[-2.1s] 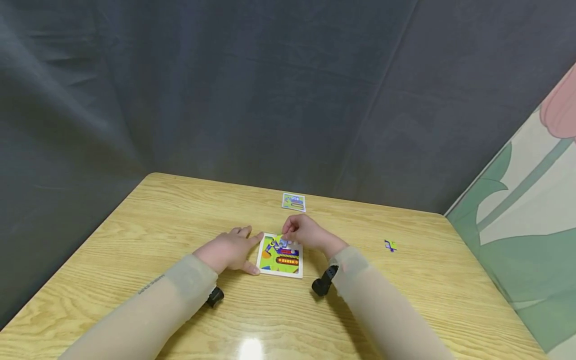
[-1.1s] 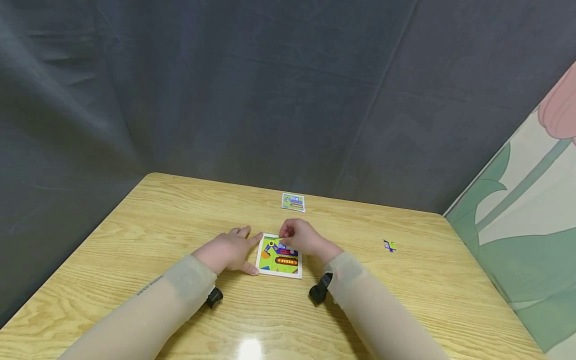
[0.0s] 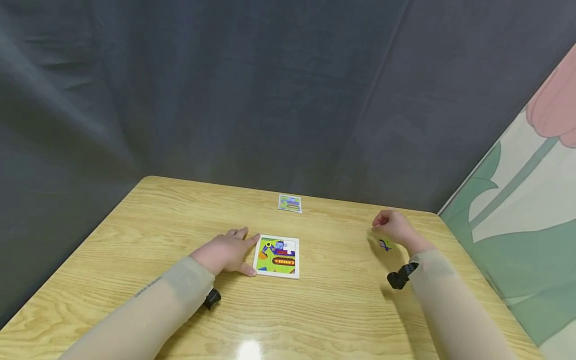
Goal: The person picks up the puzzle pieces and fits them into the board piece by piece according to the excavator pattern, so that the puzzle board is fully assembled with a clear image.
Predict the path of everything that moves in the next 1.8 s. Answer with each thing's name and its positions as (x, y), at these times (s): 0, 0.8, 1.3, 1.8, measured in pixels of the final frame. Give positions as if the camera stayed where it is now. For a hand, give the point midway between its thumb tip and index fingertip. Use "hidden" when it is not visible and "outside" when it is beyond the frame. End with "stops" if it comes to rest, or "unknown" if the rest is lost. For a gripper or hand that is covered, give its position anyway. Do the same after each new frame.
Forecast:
right hand: (378, 228) (394, 245) (394, 245) unknown

